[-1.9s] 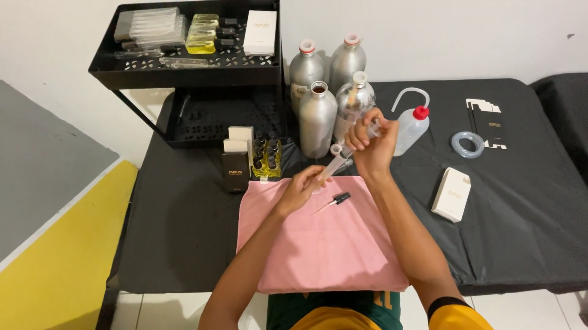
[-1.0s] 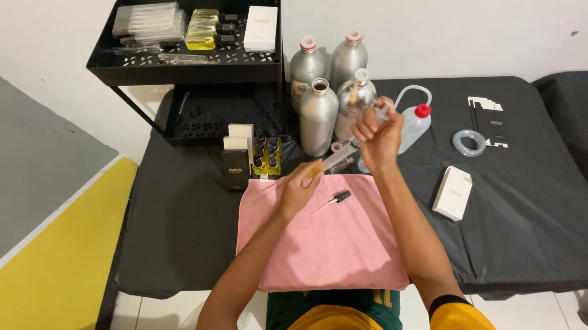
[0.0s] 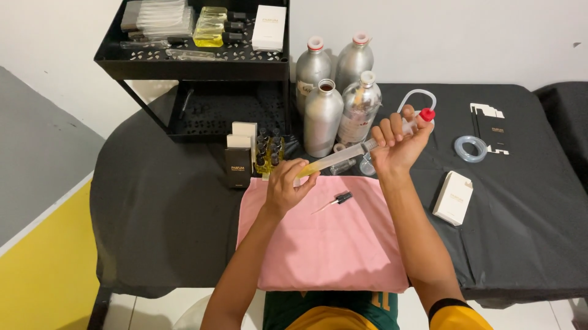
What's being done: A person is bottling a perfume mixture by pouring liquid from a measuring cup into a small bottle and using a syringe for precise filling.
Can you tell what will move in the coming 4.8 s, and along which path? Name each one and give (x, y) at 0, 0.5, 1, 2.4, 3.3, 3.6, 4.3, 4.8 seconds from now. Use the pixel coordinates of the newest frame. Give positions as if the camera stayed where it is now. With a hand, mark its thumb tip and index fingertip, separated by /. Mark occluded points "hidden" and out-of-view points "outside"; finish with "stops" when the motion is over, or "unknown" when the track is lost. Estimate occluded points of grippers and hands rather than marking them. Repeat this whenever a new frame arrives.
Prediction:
clear plastic syringe: (386, 137) (379, 136) (379, 136) (389, 141) (387, 127) (389, 128) (356, 173) (351, 183)
clear graduated cylinder: (329, 161) (323, 162) (324, 161) (328, 162) (310, 159) (307, 156) stops
right hand: (420, 117)/(407, 114) (408, 124)/(399, 111) (411, 119)/(398, 111) (433, 125)/(407, 111) (404, 119)/(416, 102) (396, 117)/(411, 106) (362, 163)/(371, 159) (359, 173)/(356, 170)

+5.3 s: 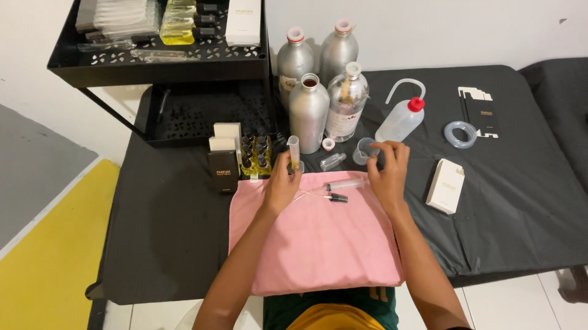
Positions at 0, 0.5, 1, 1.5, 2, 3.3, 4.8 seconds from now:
clear graduated cylinder: (295, 155) (298, 157) (307, 160) (313, 163) stops
small clear measuring cup: (366, 151) (367, 151) (357, 158) (352, 164) (358, 162) (355, 162) (353, 162)
left hand: (297, 167)/(296, 154) (299, 167)/(296, 154) (304, 167)/(301, 155) (301, 167)/(304, 156) stops
right hand: (375, 155)/(371, 148) (359, 163)/(372, 135) (343, 170)/(360, 149) (337, 175)/(354, 155) (343, 170)/(357, 154) (342, 170)/(355, 152) (343, 171)/(352, 150)

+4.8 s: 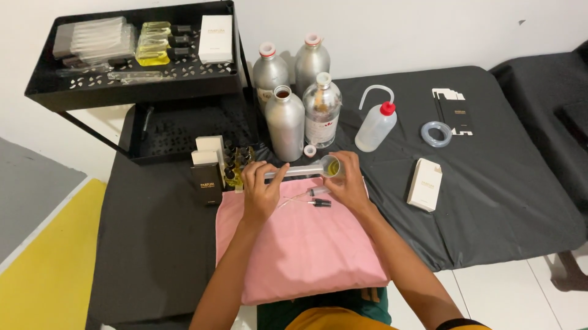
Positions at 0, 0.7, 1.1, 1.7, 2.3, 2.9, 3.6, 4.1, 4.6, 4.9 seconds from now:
clear graduated cylinder: (295, 171) (296, 171) (296, 170) (297, 173) (299, 170) (277, 167) (273, 160) (277, 162) stops
small clear measuring cup: (331, 167) (330, 166) (331, 165) (333, 167) (341, 160) (342, 152) stops
red-capped squeeze bottle: (376, 127) (376, 127) (376, 127) (376, 127) (376, 127) (376, 127) (376, 127) (376, 130) (375, 144) (384, 148)
left hand: (276, 171)/(287, 166) (276, 171)/(287, 166) (277, 172)/(288, 167) (281, 172)/(291, 169) (283, 175)/(288, 168) (287, 175)/(278, 168) (278, 172)/(269, 154) (280, 173)/(272, 156) stops
right hand: (324, 176)/(331, 156) (325, 176)/(330, 154) (325, 176)/(330, 154) (325, 174)/(331, 154) (331, 167)/(346, 148) (333, 162)/(353, 141) (354, 154)/(372, 141) (362, 146)/(391, 126) (363, 162)/(384, 135) (373, 164)/(393, 136)

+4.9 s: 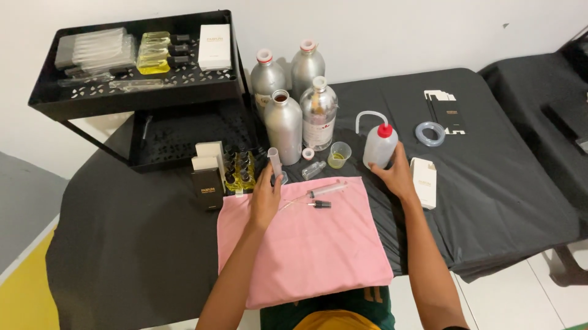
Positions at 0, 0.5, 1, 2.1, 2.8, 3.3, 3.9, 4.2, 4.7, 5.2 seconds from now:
right hand: (369, 164)/(388, 136) (369, 169)/(383, 139) (370, 170)/(380, 144) (373, 166)/(381, 153) stops

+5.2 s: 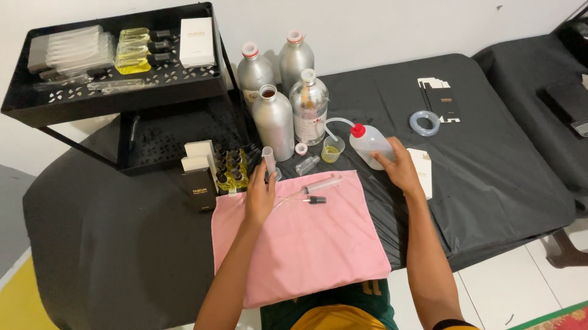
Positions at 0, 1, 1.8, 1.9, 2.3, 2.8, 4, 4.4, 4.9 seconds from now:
right hand: (371, 153)/(377, 146) (367, 157)/(376, 142) (358, 160)/(376, 129) (357, 161)/(377, 126) (355, 161)/(378, 121) (354, 160)/(379, 120) (359, 156)/(374, 126) (361, 156)/(373, 135) (363, 155)/(374, 141)

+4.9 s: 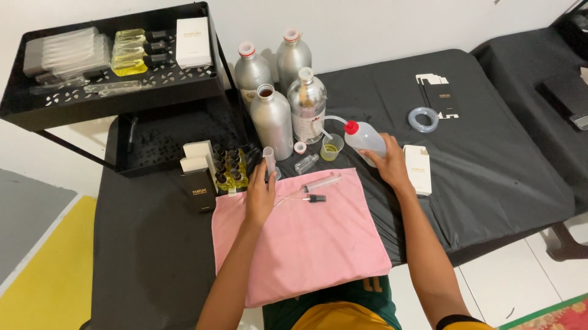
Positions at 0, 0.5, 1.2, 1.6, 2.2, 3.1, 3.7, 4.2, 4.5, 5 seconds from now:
right hand: (361, 153)/(372, 139) (361, 152)/(375, 144) (362, 152)/(376, 149) (362, 151)/(375, 151) (361, 150)/(372, 151) (361, 153)/(373, 147) (363, 152)/(373, 148) (361, 152)/(375, 147) (361, 154)/(374, 145) (361, 154)/(373, 143)

